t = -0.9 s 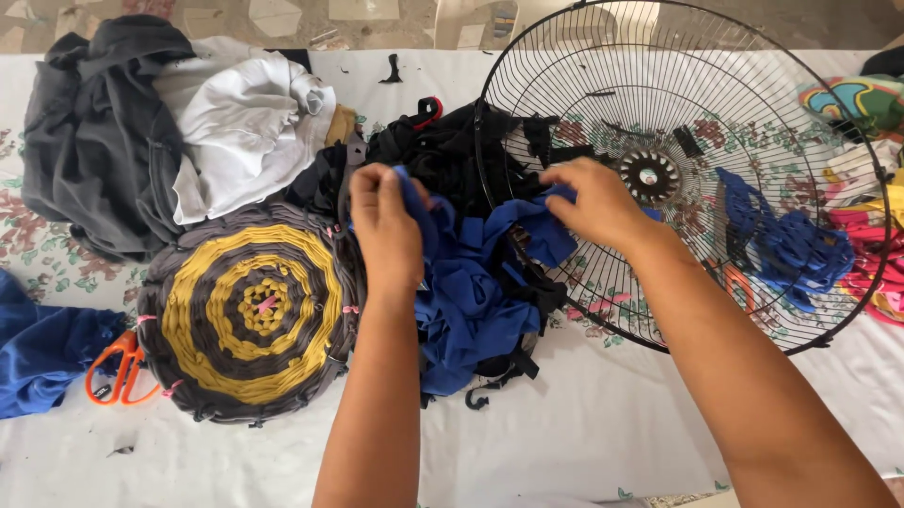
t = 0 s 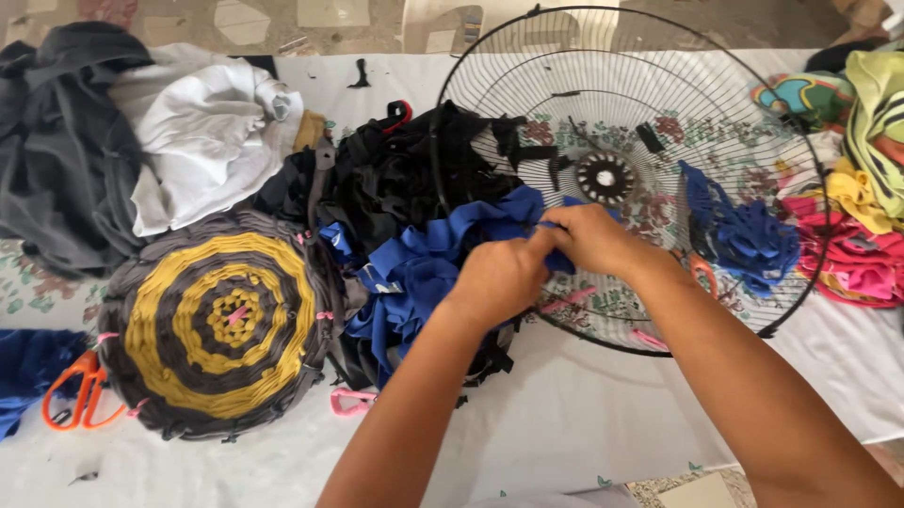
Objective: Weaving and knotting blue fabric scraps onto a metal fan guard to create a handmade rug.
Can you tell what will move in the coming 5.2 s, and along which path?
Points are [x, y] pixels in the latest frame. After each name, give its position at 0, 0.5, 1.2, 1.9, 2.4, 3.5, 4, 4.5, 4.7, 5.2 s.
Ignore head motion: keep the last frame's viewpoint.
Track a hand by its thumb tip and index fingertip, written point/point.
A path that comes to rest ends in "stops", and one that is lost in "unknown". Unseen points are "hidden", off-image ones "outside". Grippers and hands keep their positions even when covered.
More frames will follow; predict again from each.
black wire fan guard: [624, 179] [592, 242] [582, 248] stops
long blue fabric strip: hidden [488, 209] [588, 174] [599, 209] [573, 176] [614, 195] [567, 174] [594, 194] [589, 192] [618, 206]
bunch of wide blue fabric scraps: [431, 275] [407, 301] [417, 276] stops
left hand: [538, 263]/[543, 242] [473, 216]/[453, 208] [584, 202]/[560, 212] [605, 249]/[591, 266] [571, 200]/[574, 220] [614, 243]/[608, 268] [590, 180]/[586, 196] [603, 211]/[597, 231] [600, 216]/[598, 239] [629, 251]/[618, 273]
right hand: [545, 233]/[542, 226] [503, 212]/[499, 227] [620, 130]/[611, 139] [628, 113]/[626, 117] [622, 100]/[597, 114] [642, 108]/[637, 110] [617, 145]/[591, 166] [606, 114]/[608, 132] [610, 109]/[608, 123] [648, 127]/[648, 128]

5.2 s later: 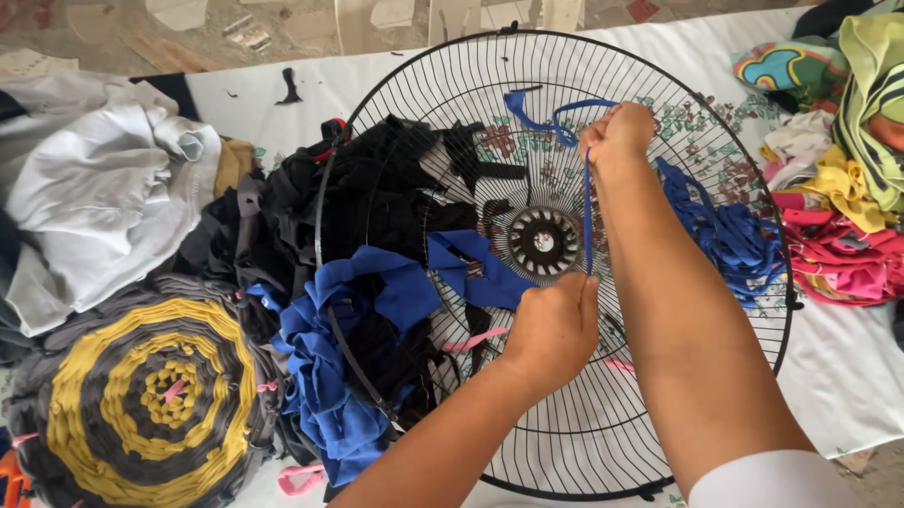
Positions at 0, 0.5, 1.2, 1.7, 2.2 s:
long blue fabric strip: [588, 212] [591, 220] [582, 245] [571, 207] [553, 233]
left hand: [594, 280]/[584, 303] [610, 295]/[578, 327] [594, 354]/[589, 358] [559, 279]/[554, 269] [530, 52]/[529, 37]
right hand: [621, 113]/[621, 115] [625, 124]/[624, 122] [532, 105]/[552, 116] [547, 91]/[540, 85] [538, 70]/[536, 67]

